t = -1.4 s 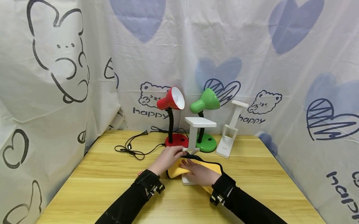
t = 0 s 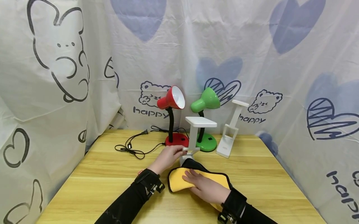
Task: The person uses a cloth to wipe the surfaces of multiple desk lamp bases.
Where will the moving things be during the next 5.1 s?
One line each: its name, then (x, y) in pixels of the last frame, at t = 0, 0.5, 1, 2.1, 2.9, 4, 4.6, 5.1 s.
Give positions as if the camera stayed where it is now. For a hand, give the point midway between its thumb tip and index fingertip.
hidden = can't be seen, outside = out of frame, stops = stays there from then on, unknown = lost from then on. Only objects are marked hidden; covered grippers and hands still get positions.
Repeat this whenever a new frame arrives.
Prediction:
yellow cloth with black trim: (197, 179) (196, 168) (196, 174) (222, 162) (204, 170) (213, 192) (208, 182) (207, 178)
right hand: (185, 182) (181, 167) (185, 177) (221, 150) (195, 156) (200, 180) (197, 166) (196, 163)

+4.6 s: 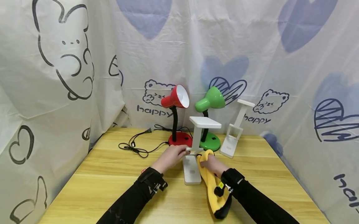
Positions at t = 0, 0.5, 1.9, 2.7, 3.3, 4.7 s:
yellow cloth with black trim: (212, 182) (211, 178) (209, 176) (217, 193) (213, 182) (203, 157)
right hand: (201, 166) (199, 162) (198, 160) (203, 180) (201, 165) (189, 148)

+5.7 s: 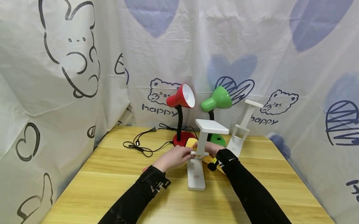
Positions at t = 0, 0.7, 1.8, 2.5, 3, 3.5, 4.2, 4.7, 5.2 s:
yellow cloth with black trim: hidden (212, 158) (208, 159) (227, 174) (215, 182) (219, 187) (212, 201) (210, 210) (210, 207)

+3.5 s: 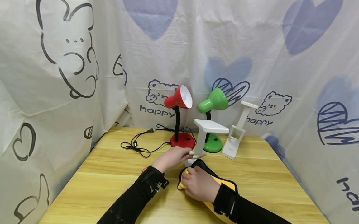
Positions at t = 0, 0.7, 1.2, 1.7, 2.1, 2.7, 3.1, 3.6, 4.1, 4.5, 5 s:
yellow cloth with black trim: (216, 187) (209, 200) (207, 209) (208, 206) (206, 199) (206, 205) (208, 210) (206, 200) (205, 200) (208, 204) (210, 206)
right hand: (184, 186) (183, 175) (183, 192) (183, 186) (184, 175) (182, 186) (183, 194) (184, 177) (185, 176) (184, 189) (187, 197)

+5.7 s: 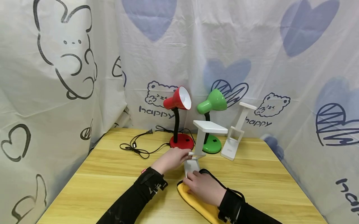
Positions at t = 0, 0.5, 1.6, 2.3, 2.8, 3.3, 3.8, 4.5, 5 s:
yellow cloth with black trim: (203, 203) (210, 205) (202, 205) (215, 205) (206, 205) (201, 206) (214, 206) (204, 205) (202, 196)
right hand: (186, 188) (197, 188) (183, 187) (202, 187) (191, 187) (184, 186) (199, 186) (188, 187) (197, 208)

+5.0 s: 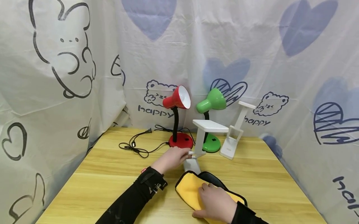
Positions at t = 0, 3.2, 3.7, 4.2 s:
yellow cloth with black trim: (202, 194) hidden (262, 181) hidden
white folding desk lamp: (198, 151) (151, 126) stops
left hand: (189, 158) (145, 131) (144, 132) unknown

